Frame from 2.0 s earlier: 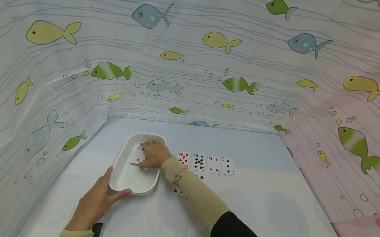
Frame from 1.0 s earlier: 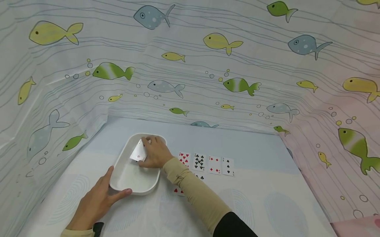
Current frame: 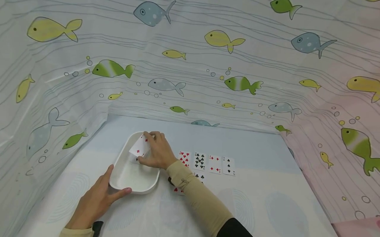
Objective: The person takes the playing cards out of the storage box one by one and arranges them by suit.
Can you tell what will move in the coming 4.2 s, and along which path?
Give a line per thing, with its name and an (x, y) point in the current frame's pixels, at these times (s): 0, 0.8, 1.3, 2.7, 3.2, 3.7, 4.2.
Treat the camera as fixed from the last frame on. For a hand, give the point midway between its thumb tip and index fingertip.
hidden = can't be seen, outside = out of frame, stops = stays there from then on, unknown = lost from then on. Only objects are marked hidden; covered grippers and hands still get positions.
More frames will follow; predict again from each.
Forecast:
two of diamonds playing card: (141, 147) (151, 146) (180, 152) (215, 187) stops
right hand: (137, 146) (148, 146) (175, 152) (211, 187) (211, 187) (202, 181) (191, 162)

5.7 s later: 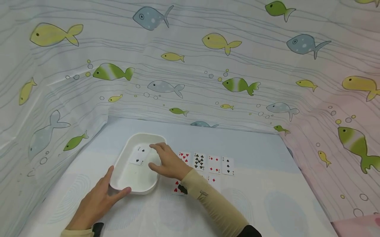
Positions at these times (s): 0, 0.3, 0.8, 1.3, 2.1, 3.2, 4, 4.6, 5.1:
two of spades playing card: (140, 155) (140, 155) (140, 155) (140, 155) (140, 155) (139, 155) (135, 153) (139, 148) (146, 148)
right hand: (145, 155) (143, 153) (139, 150) (136, 147) (133, 153) (135, 156) (132, 153) (135, 148) (142, 148)

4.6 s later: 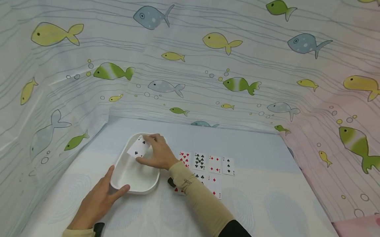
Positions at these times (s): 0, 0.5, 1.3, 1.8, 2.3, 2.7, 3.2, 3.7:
two of spades playing card: (140, 147) (147, 148) (164, 152) (178, 162) (196, 164) (207, 165) (222, 174) (229, 183)
right hand: (136, 148) (143, 148) (160, 152) (175, 163) (193, 165) (204, 166) (219, 175) (226, 184)

